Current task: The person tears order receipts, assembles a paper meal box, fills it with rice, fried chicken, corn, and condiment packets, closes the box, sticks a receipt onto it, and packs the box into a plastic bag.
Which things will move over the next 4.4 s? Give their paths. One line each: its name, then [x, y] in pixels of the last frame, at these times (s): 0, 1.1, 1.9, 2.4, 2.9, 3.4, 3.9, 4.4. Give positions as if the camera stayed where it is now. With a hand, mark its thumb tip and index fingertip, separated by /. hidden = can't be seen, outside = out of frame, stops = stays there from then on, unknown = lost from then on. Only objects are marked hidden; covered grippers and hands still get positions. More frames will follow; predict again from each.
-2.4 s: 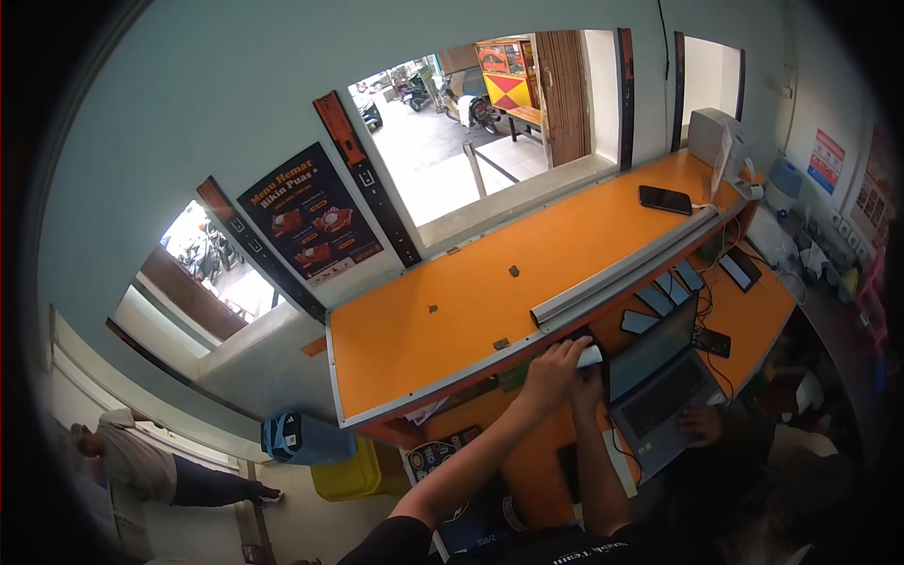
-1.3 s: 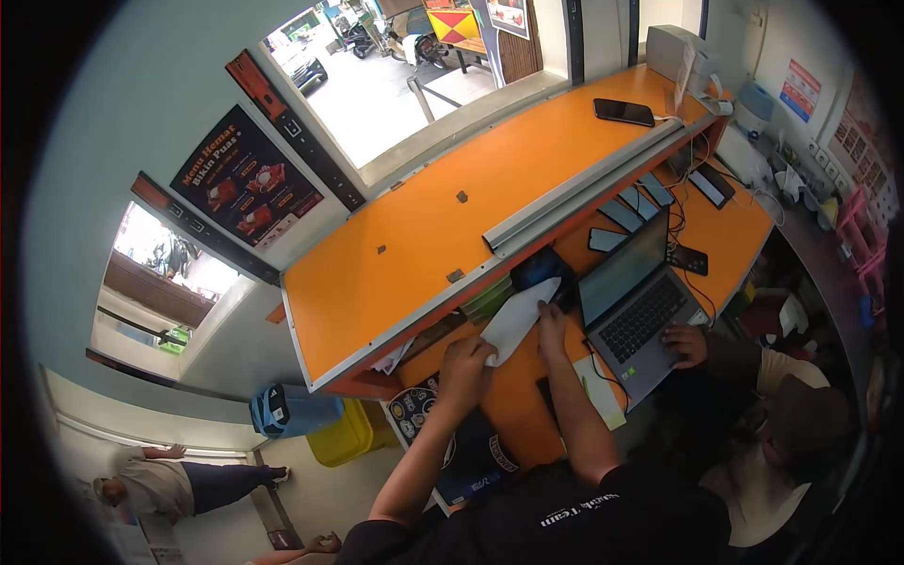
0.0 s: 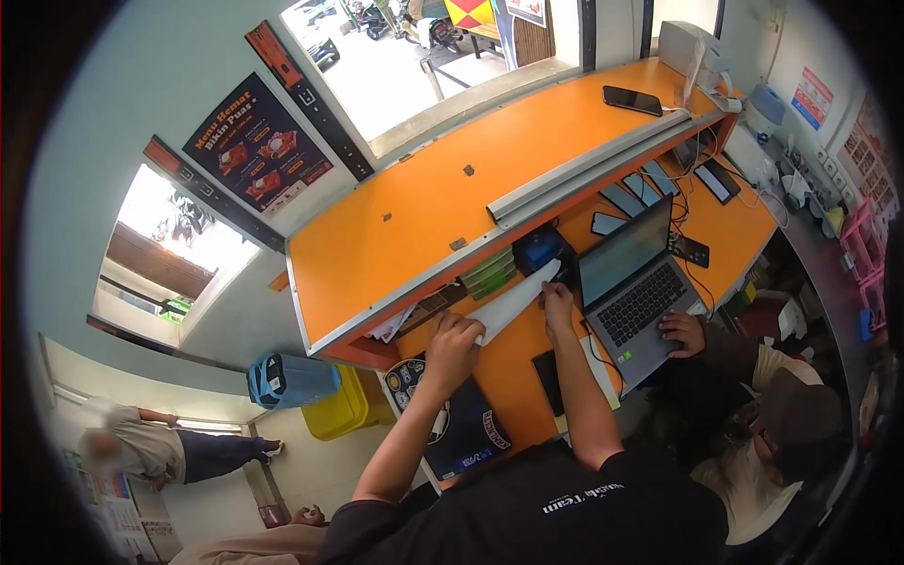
long white order receipt: [511, 304] [420, 408] [467, 423] [464, 408] [402, 430] [395, 434] [416, 378] [427, 375]
white order receipt with black header: hidden [407, 405] [428, 446] [414, 426] [397, 359] [383, 368] [373, 368] [359, 374]
left hand: [470, 342]/[479, 335] [405, 412]/[392, 371] [437, 406]/[440, 416] [410, 380]/[421, 397] [373, 366]/[399, 358] [364, 368]/[378, 371] [359, 375]/[371, 366] [349, 386]/[367, 366]
right hand: [545, 282]/[541, 290] [451, 406]/[445, 402] [442, 416]/[452, 411] [436, 416]/[449, 383] [407, 412]/[399, 377] [426, 456]/[401, 435] [451, 358]/[446, 350] [472, 330]/[465, 310]

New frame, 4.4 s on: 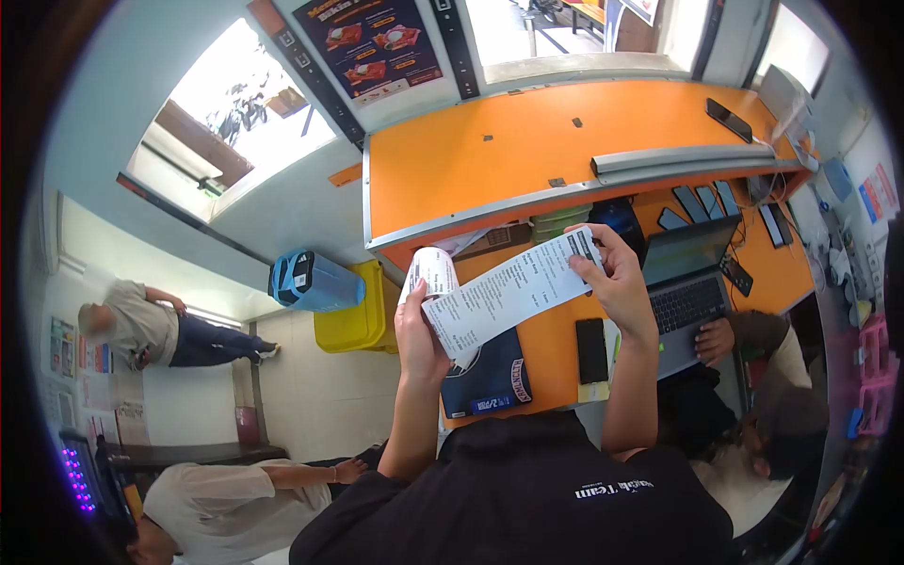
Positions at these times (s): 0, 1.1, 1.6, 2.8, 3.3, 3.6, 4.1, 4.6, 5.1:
long white order receipt: [508, 292] outside hidden hidden hidden hidden [861, 422] [837, 300] [783, 177]
white order receipt with black header: [429, 275] outside hidden hidden hidden hidden [856, 454] [784, 488] hidden
left hand: [417, 284]/[437, 271] outside unknown
right hand: [573, 257]/[570, 237] outside unknown

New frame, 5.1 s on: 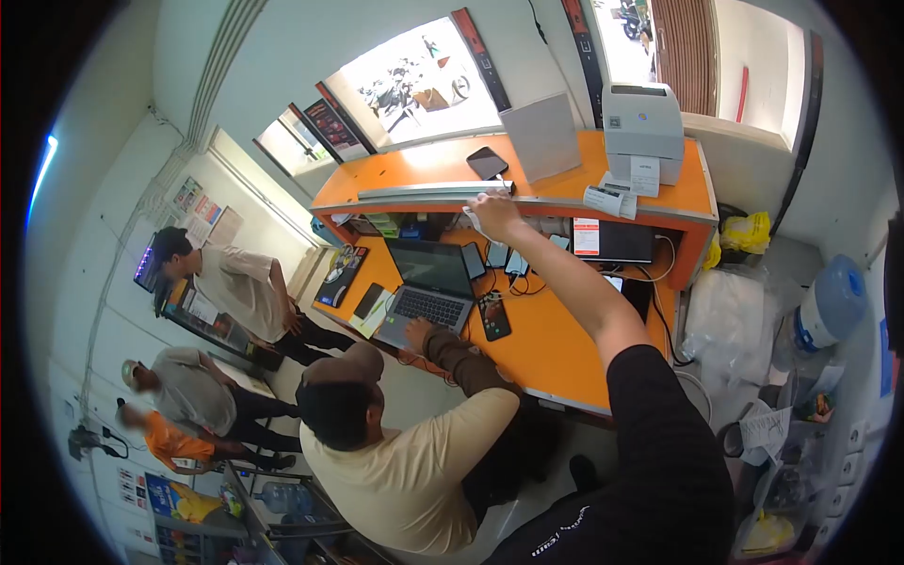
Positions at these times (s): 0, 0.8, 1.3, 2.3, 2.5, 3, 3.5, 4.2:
long white order receipt: [476, 219] [472, 194] [474, 205] [474, 207] stops
white order receipt with black header: hidden hidden hidden hidden hidden [508, 521] [531, 516] outside
curled printed receipt slips: [610, 201] [610, 201] [610, 201] [610, 201] [610, 201] [609, 193] [654, 338] outside
left hand: [483, 504]/[478, 505] [493, 489]/[481, 489] [499, 499]/[485, 497] [503, 518]/[481, 508] [502, 527]/[479, 517] [512, 535]/[500, 528] [547, 524]/[541, 497] outside
right hand: [476, 211]/[473, 207] [473, 195]/[469, 183] [481, 208]/[479, 196] [483, 212]/[478, 190] [535, 210]/[533, 171] [618, 211]/[608, 189] [689, 358]/[694, 304] outside/[671, 564]

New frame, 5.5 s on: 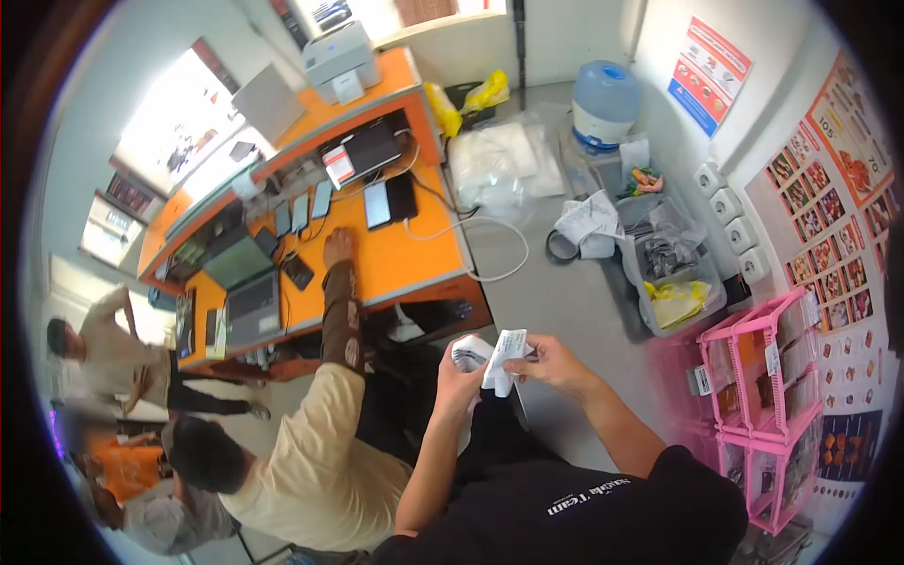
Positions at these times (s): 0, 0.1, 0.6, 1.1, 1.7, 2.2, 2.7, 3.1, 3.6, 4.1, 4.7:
white order receipt with black header: [469, 355] [486, 329] [559, 221] [566, 195] [569, 203] [571, 240] [578, 231] [587, 226] [570, 230] [534, 256] [400, 452]
curled printed receipt slips: [506, 359] [530, 316] [595, 218] [590, 207] [595, 207] [600, 226] [608, 222] [615, 225] [601, 219] [577, 224] [534, 297]
left hand: [494, 352]/[482, 339] [505, 320]/[498, 314] [586, 224]/[577, 224] [588, 196]/[581, 199] [587, 201]/[583, 207] [585, 218]/[586, 225] [602, 228]/[598, 230] [608, 225]/[603, 227] [595, 230]/[590, 231] [543, 228]/[547, 231] [404, 436]/[410, 419]
right hand: [506, 365]/[501, 344] [529, 323]/[526, 311] [601, 219]/[601, 218] [598, 206]/[602, 205] [600, 207]/[603, 208] [601, 232]/[604, 225] [610, 238]/[609, 231] [614, 236]/[615, 229] [602, 238]/[606, 232] [598, 223]/[606, 216] [447, 323]/[442, 309]

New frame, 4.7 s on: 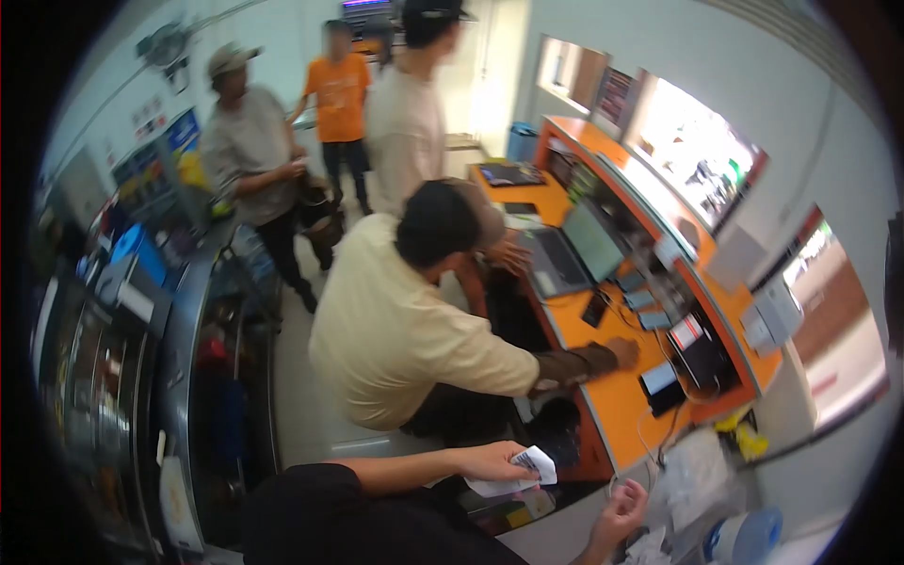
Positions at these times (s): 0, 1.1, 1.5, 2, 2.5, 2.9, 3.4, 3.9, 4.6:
white order receipt with black header: [514, 473] [115, 410] hidden hidden hidden hidden hidden hidden hidden
left hand: [536, 479]/[545, 478] [125, 433]/[129, 430] [84, 405]/[86, 405] unknown
right hand: [618, 490]/[627, 483] [84, 383]/[85, 380] unknown

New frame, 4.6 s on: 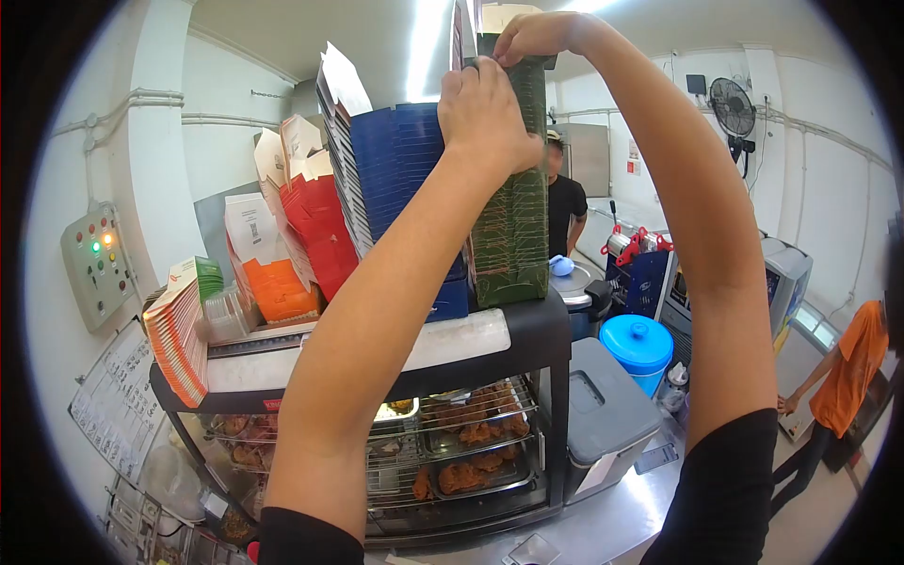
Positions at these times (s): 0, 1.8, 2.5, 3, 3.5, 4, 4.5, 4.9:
green and red paper meal box: [511, 40] hidden [183, 471] [194, 554] hidden hidden hidden hidden

